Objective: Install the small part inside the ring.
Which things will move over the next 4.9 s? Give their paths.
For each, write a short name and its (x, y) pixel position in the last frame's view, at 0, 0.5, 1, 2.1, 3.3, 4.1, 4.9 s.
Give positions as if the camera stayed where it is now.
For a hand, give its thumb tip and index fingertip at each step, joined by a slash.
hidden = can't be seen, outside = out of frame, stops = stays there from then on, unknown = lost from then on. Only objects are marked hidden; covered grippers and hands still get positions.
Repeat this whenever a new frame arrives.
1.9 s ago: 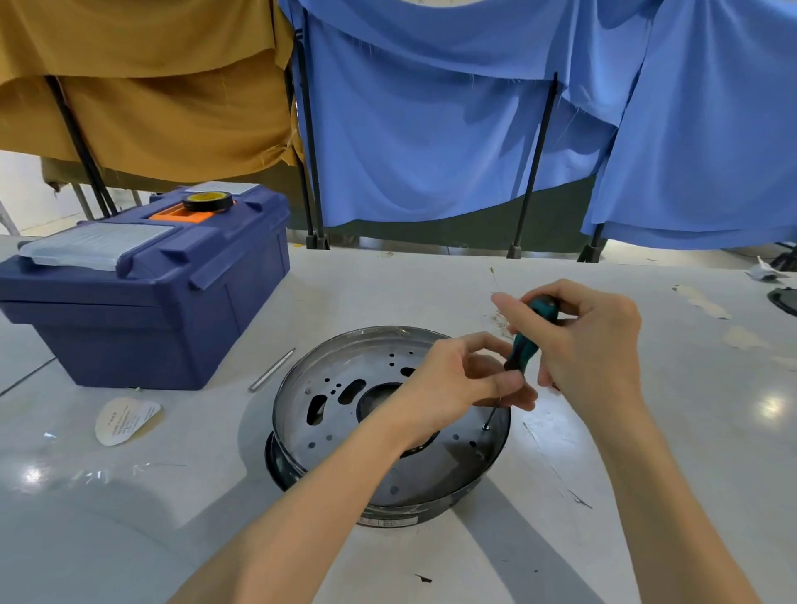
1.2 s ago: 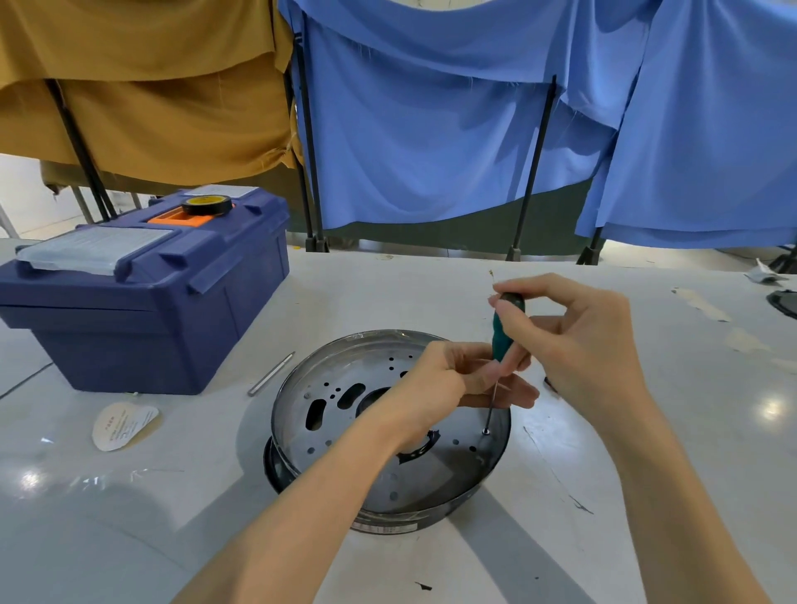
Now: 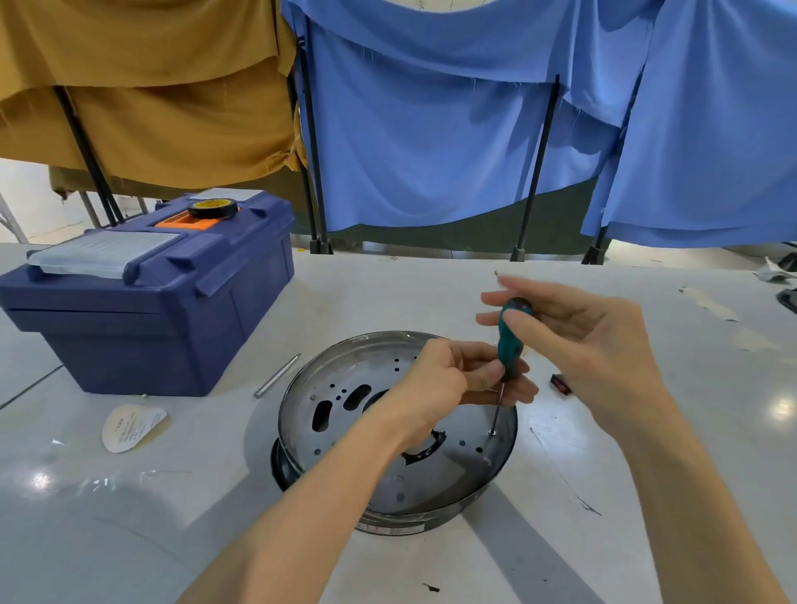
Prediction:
teal-handled screwdriver: (507, 361) (506, 357) (511, 360) (504, 360) (523, 363) (509, 359) (510, 361)
left hand: (499, 366)/(520, 365) (504, 361)/(516, 351) (514, 374)/(523, 360) (511, 375)/(516, 355) (518, 376)/(530, 361) (518, 373)/(527, 356) (507, 369)/(521, 364)
right hand: (509, 313)/(499, 283) (509, 318)/(510, 291) (491, 312)/(524, 297) (487, 325)/(506, 299) (498, 306)/(508, 313) (495, 326)/(509, 304) (501, 311)/(509, 296)

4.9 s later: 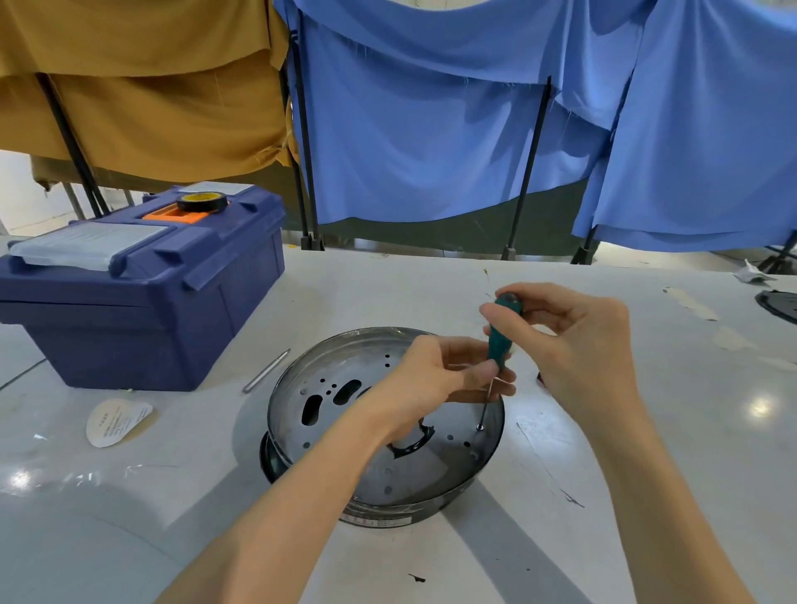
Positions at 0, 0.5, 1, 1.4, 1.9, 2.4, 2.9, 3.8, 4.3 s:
left hand: (495, 364)/(508, 359) (504, 370)/(513, 364) (509, 382)/(511, 365) (504, 372)/(506, 357) (495, 373)/(503, 361) (498, 376)/(521, 372) (482, 364)/(504, 362) (493, 367)/(508, 356) (497, 368)/(507, 359)
right hand: (489, 306)/(497, 292) (481, 303)/(505, 302) (478, 295)/(501, 317) (473, 302)/(493, 296) (474, 301)/(498, 311) (483, 298)/(501, 307) (494, 315)/(484, 285) (486, 312)/(488, 290) (477, 310)/(492, 287)

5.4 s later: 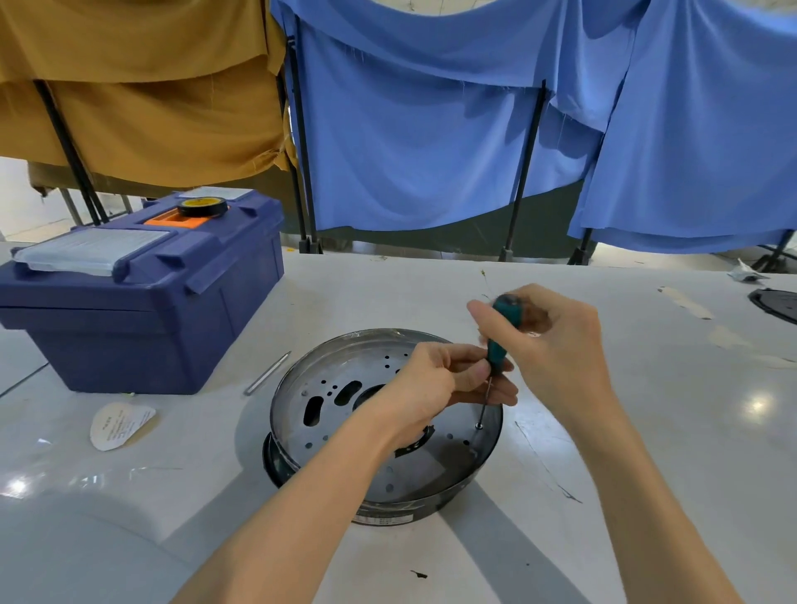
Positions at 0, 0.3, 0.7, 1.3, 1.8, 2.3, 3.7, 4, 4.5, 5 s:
teal-handled screwdriver: (496, 357) (506, 360) (529, 343) (634, 402) (632, 431) (634, 430) (493, 377) stops
small silver screw: hidden hidden hidden (598, 390) hidden hidden (404, 355) stops
left hand: (487, 367)/(507, 367) (486, 360)/(510, 366) (478, 365)/(499, 368) (472, 416)/(479, 396) (477, 433)/(484, 402) (462, 405)/(472, 388) (397, 344)/(404, 343) stops
right hand: (475, 303)/(489, 304) (490, 302)/(514, 304) (524, 275)/(548, 297) (630, 348)/(629, 372) (594, 398)/(612, 402) (607, 402)/(617, 398) (442, 346)/(446, 352) (443, 347)/(448, 354) stops

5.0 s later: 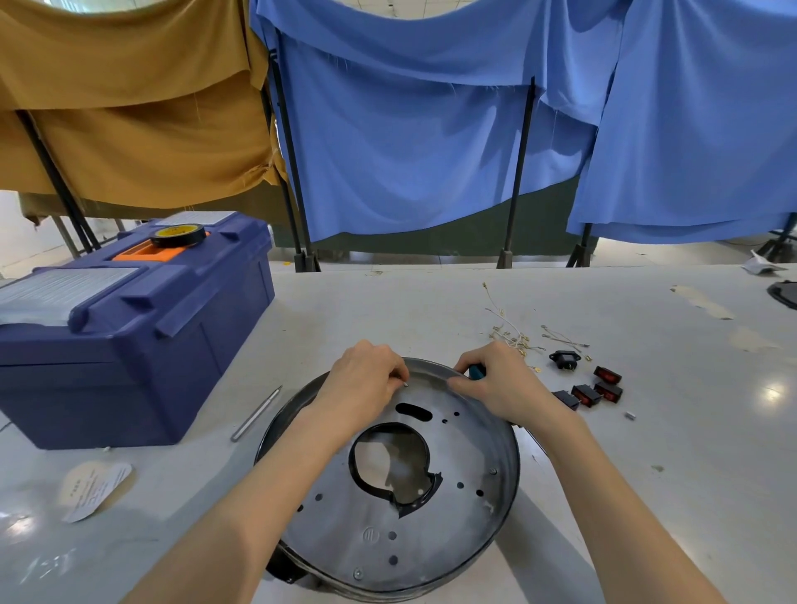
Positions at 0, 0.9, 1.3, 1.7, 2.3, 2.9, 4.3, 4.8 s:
teal-handled screwdriver: (507, 411) (511, 417) (513, 420) (525, 453) (546, 448) (517, 460) (578, 467) (539, 494)
round perforated metal cooker base: (386, 476) (385, 475) (385, 474) (360, 461) (380, 439) (381, 414) (378, 408) (380, 407)
small metal nut: (629, 416) (629, 416) (629, 416) (629, 416) (629, 416) (629, 416) hidden (474, 438)
left hand: (397, 370)/(407, 372) (413, 382)/(406, 389) (415, 388)/(399, 397) (443, 399)/(424, 392) (466, 444)/(473, 412) (503, 469)/(462, 444) (463, 450)/(450, 415) (463, 434)/(450, 424)
right hand: (448, 377)/(456, 389) (447, 378)/(455, 389) (449, 380)/(458, 392) (457, 392)/(488, 414) (488, 391)/(475, 362) (485, 387)/(493, 358) (529, 418)/(532, 423) (483, 450)/(479, 445)

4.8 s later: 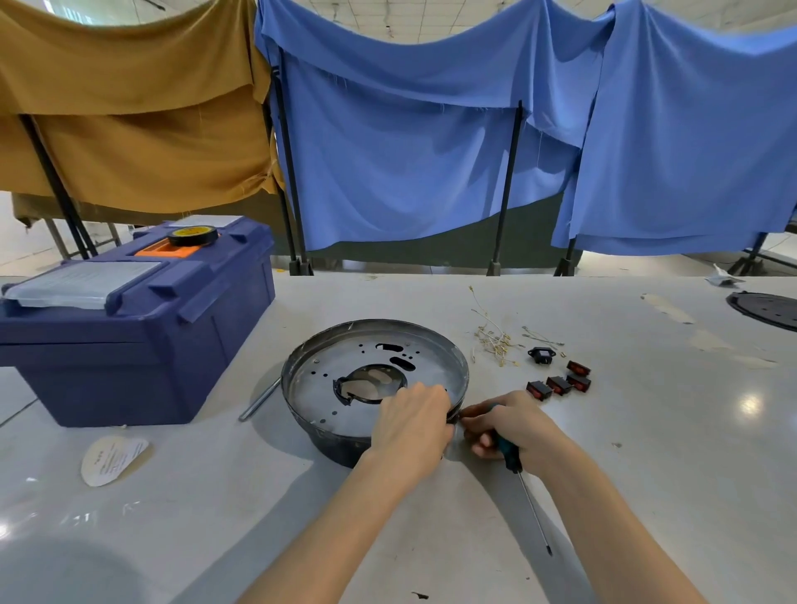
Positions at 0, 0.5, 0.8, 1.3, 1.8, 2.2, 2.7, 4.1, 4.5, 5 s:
teal-handled screwdriver: (514, 466) (516, 470) (514, 462) (483, 408) (448, 384) (430, 378) (412, 370) (408, 364) (413, 389) (416, 389)
round perforated metal cooker base: (375, 391) (372, 387) (366, 374) (370, 348) (359, 337) (355, 336) (347, 333) (345, 333) (352, 334) (355, 334)
small metal nut: (458, 418) (459, 422) (455, 405) (442, 334) (429, 315) hidden hidden hidden hidden hidden
left hand: (448, 411)/(437, 403) (450, 393)/(438, 389) (443, 374)/(412, 388) (412, 302)/(410, 313) (394, 290)/(397, 296) (389, 288)/(393, 292) (378, 284)/(383, 287) (375, 282)/(381, 286) (380, 281)/(386, 280) (383, 284)/(390, 289)
right hand: (466, 428)/(463, 425) (465, 432)/(458, 427) (456, 416)/(446, 406) (440, 344)/(436, 334) (427, 319)/(427, 319) (422, 307)/(419, 312) (412, 303)/(410, 308) (415, 288)/(413, 303) (415, 316)/(417, 308) (416, 309)/(416, 304)

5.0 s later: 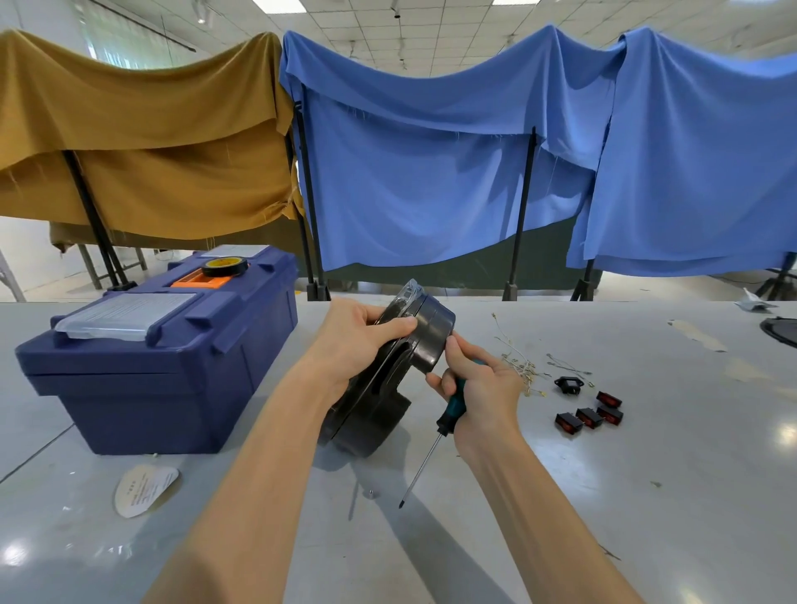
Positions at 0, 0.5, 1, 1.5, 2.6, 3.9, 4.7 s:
teal-handled screwdriver: (446, 425) (500, 446) (523, 496) (527, 474) (550, 397) (495, 385) (469, 381)
round perforated metal cooker base: (384, 367) (399, 381) (403, 410) (405, 413) (410, 420) stops
left hand: (413, 318)/(419, 323) (452, 361)/(421, 382) (469, 438)/(470, 418) (467, 443)/(471, 422) (466, 455)/(474, 435) (463, 463)/(469, 429) (483, 394)/(488, 378)
right hand: (444, 343)/(445, 338) (475, 386)/(480, 383) (483, 448)/(489, 443) (496, 427)/(494, 417) (587, 345)/(584, 364) (512, 317)/(491, 353) (451, 354)/(452, 332)

